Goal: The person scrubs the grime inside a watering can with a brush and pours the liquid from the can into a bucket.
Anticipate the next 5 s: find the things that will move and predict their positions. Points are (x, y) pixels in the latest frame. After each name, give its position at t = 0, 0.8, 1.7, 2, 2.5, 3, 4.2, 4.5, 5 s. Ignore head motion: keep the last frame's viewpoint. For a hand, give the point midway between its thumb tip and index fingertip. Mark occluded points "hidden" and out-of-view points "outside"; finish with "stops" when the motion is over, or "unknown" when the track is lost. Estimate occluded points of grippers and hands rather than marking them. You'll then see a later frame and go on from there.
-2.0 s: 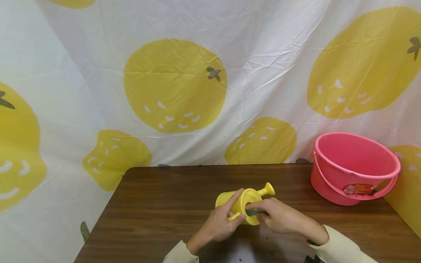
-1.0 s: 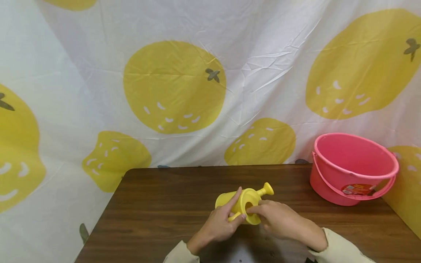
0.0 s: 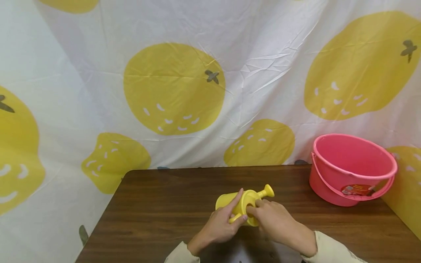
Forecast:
teal scrub brush with white bristles: (251, 214) (251, 213) (253, 212) (257, 210) (253, 210) (252, 211) (256, 210) stops
right hand: (256, 216) (253, 211) (254, 208) (254, 206) (254, 204) (252, 209) (255, 206) stops

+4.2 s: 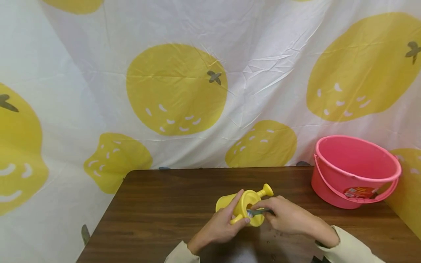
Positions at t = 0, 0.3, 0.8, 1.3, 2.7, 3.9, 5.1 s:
teal scrub brush with white bristles: (258, 212) (258, 211) (260, 209) (262, 209) (267, 209) (274, 208) (282, 207)
right hand: (257, 208) (257, 207) (258, 206) (260, 206) (267, 204) (273, 202) (283, 202)

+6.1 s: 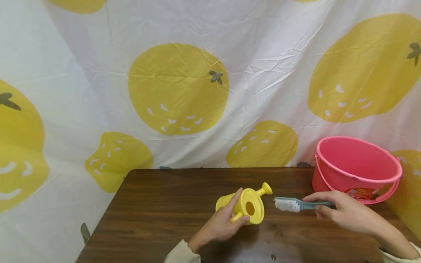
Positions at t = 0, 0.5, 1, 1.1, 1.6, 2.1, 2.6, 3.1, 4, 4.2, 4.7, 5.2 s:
teal scrub brush with white bristles: (303, 205) (303, 206) (304, 207) (304, 208) (304, 208) (301, 211) (301, 216) (299, 219) (296, 224) stops
right hand: (305, 200) (304, 201) (306, 203) (306, 204) (306, 206) (304, 210) (304, 216) (302, 218) (302, 225) (303, 225) (303, 226) (309, 218)

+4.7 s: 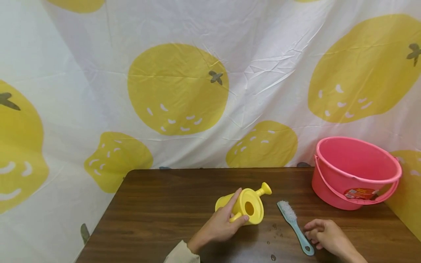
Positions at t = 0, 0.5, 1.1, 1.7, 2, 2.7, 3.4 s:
yellow watering can: (239, 206) (239, 205) (239, 203) (240, 202) (240, 201) (245, 198) (267, 173)
left hand: (246, 198) (244, 197) (242, 193) (243, 192) (243, 191) (247, 188) (269, 165)
right hand: (303, 226) (309, 218) (345, 202) (383, 181) (394, 169) (384, 162) (382, 162)

